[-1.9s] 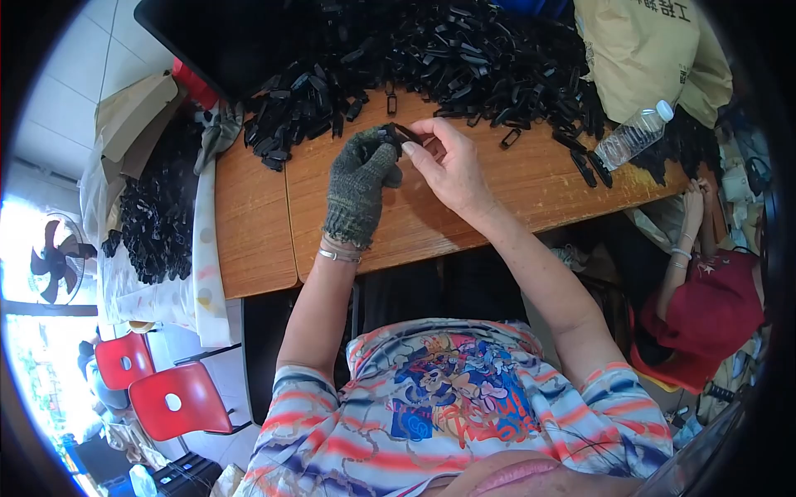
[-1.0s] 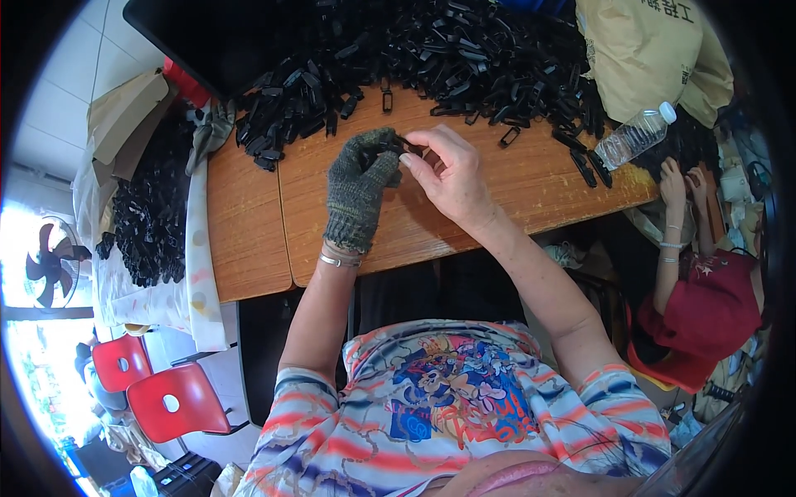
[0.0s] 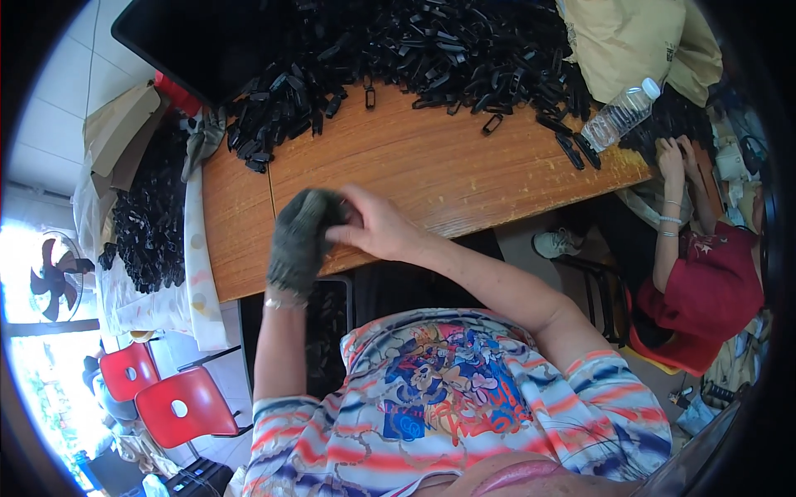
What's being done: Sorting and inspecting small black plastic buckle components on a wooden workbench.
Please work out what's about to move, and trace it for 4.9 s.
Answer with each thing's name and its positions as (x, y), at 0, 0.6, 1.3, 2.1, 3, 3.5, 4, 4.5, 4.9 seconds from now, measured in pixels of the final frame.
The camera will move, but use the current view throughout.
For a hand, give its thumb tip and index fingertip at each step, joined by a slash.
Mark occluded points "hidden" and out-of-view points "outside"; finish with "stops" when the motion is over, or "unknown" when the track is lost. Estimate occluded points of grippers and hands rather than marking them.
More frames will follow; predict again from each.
black plastic buckle loop: hidden (426, 116) (393, 136) (382, 151) (383, 179) hidden hidden hidden hidden
black plastic buckle insert: hidden hidden (376, 146) (367, 159) hidden hidden hidden hidden hidden
black plastic buckle loop: hidden hidden (445, 113) (445, 113) (445, 113) (445, 113) (441, 116) (398, 135) (369, 136)
black plastic buckle insert: hidden hidden (323, 131) (323, 131) (323, 131) (323, 131) (326, 132) (328, 132) (360, 142)
left hand: (331, 202)/(335, 200) (336, 125)/(329, 110) (365, 153)/(360, 142) (351, 159)/(359, 147) (369, 173)/(377, 161) (365, 177)/(376, 179) (331, 126)/(312, 127) (332, 138)/(322, 139) (373, 157)/(369, 141)
right hand: (330, 234)/(331, 205) (434, 116)/(436, 105) (387, 145)/(405, 137) (382, 161)/(384, 142) (376, 188)/(381, 166) (360, 204)/(362, 167) (453, 119)/(448, 108) (401, 143)/(408, 136) (370, 147)/(380, 138)

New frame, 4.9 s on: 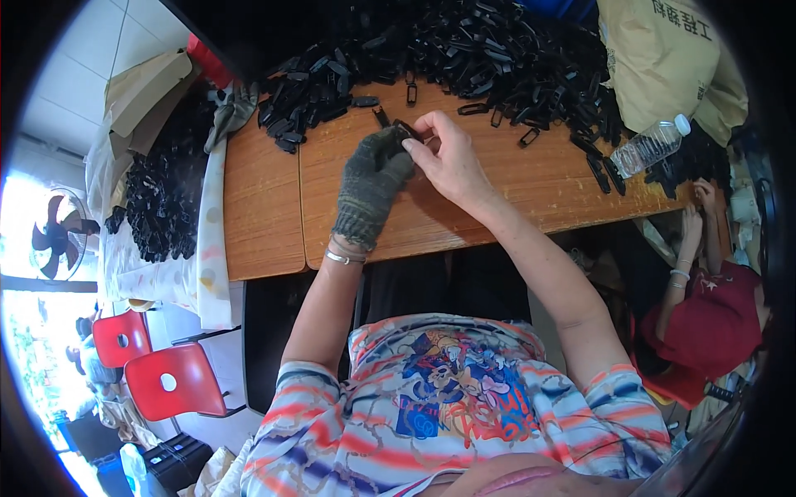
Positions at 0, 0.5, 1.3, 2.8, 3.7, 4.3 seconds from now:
black plastic buckle loop: (408, 130) (415, 141) (413, 166) hidden hidden hidden
black plastic buckle loop: (473, 109) (473, 109) (473, 109) (425, 129) (395, 193) hidden
black plastic buckle insert: (381, 117) (381, 117) (381, 117) (386, 126) (387, 186) hidden
left hand: (406, 153)/(403, 137) (394, 152)/(402, 143) (406, 171)/(406, 156) (387, 131)/(388, 120) (380, 187)/(383, 168) (373, 228)/(375, 211)
right hand: (404, 142)/(415, 134) (413, 152)/(418, 141) (408, 181)/(416, 153) (426, 138)/(432, 127) (392, 199)/(397, 177) (368, 245)/(355, 206)

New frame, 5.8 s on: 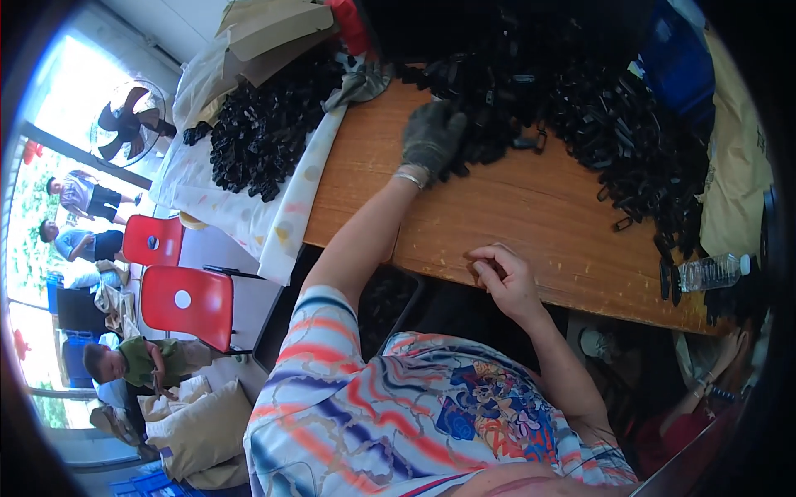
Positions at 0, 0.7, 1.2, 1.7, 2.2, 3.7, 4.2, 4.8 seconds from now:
pile of black buckle inserts: (479, 114) (489, 141) (484, 145) (494, 139) (497, 149) stops
black plastic buckle loop: hidden hidden hidden hidden hidden (563, 171) (523, 198) (514, 217)
left hand: (459, 116)/(445, 104) (438, 105)/(430, 95) (415, 72)/(412, 66) (455, 88)/(454, 80) (456, 148)/(445, 119) (497, 215)/(497, 200) (497, 220)/(492, 206) (496, 216)/(498, 199)
right hand: (476, 264)/(472, 257) (476, 267)/(473, 258) (472, 269)/(468, 263) (474, 265)/(470, 260) (470, 263)/(466, 256) (567, 179)/(573, 175) (526, 208)/(524, 186) (510, 223)/(513, 210)

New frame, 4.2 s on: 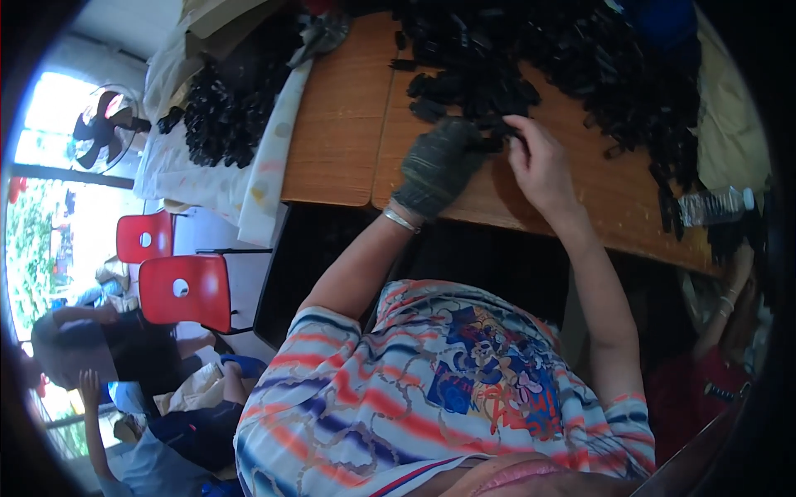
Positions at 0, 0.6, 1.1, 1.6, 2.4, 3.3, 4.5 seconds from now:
black plastic buckle loop: (507, 130) (500, 149) (499, 147) hidden hidden hidden hidden
black plastic buckle loop: hidden hidden hidden hidden hidden (540, 141) (495, 156)
black plastic buckle insert: hidden hidden hidden hidden hidden (459, 120) (486, 154)
left hand: (483, 155)/(476, 141) (481, 149)/(481, 134) (485, 151)/(490, 135) (505, 159)/(507, 140) (451, 118)/(463, 131) (466, 134)/(462, 120) (477, 155)/(488, 155)
right hand: (512, 140)/(507, 118) (496, 156)/(498, 143) (495, 158)/(499, 145) (504, 169)/(513, 148) (505, 160)/(513, 144) (541, 148)/(547, 139) (478, 175)/(504, 146)

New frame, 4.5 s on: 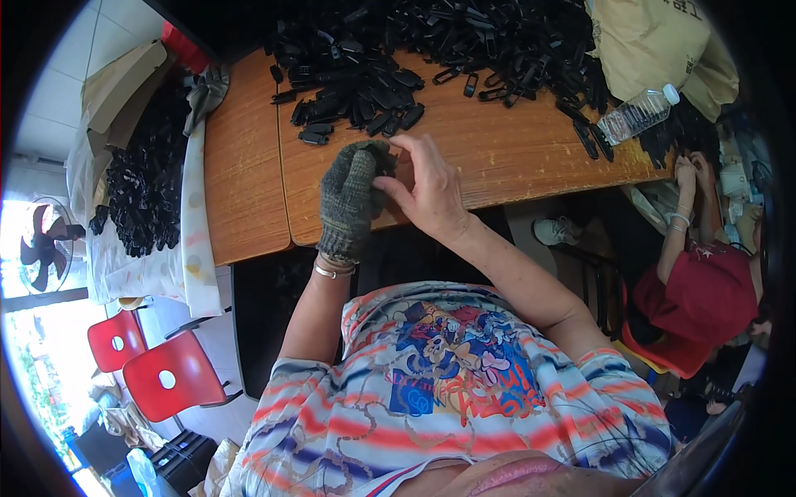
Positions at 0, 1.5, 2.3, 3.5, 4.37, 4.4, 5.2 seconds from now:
black plastic buckle loop: hidden (468, 79) (405, 137) (382, 156) hidden hidden (398, 184)
black plastic buckle insert: hidden hidden (337, 150) (369, 156) hidden hidden hidden
left hand: (372, 160)/(384, 155) (251, 255)/(247, 256) (334, 161)/(327, 148) (364, 161)/(367, 143) (371, 175)/(386, 182) (373, 175)/(387, 183) (414, 193)/(410, 178)
right hand: (381, 178)/(396, 141) (461, 84)/(473, 75) (409, 147)/(408, 131) (379, 167)/(383, 150) (368, 206)/(376, 168) (367, 205)/(375, 167) (391, 199)/(381, 160)

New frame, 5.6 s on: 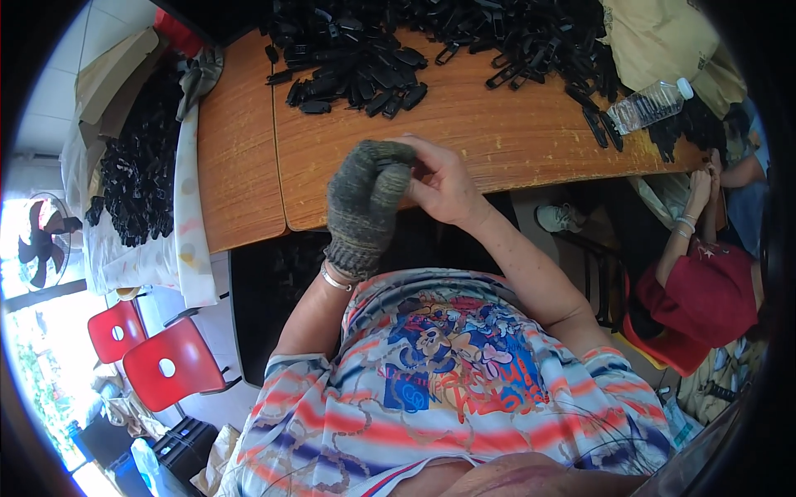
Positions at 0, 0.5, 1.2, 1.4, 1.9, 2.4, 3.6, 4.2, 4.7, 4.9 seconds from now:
black plastic buckle loop: hidden hidden hidden (476, 82) (412, 110) (411, 127) (413, 134) hidden hidden hidden
black plastic buckle insert: hidden hidden hidden hidden (396, 117) (397, 133) (398, 132) hidden hidden hidden
left hand: (404, 169)/(404, 155) (418, 184)/(414, 175) (374, 107)/(364, 94) (370, 112)/(362, 101) (396, 134)/(397, 129) (407, 144)/(405, 128) (390, 138)/(391, 122) (381, 134)/(396, 139) (333, 149)/(360, 170) (278, 227)/(289, 246)
right hand: (389, 185)/(377, 146) (390, 201)/(376, 150) (491, 82)/(481, 72) (477, 88)/(476, 77) (412, 107)/(419, 102) (410, 135)/(414, 130) (408, 146)/(412, 130) (392, 169)/(409, 131) (366, 204)/(366, 160) (434, 141)/(435, 125)

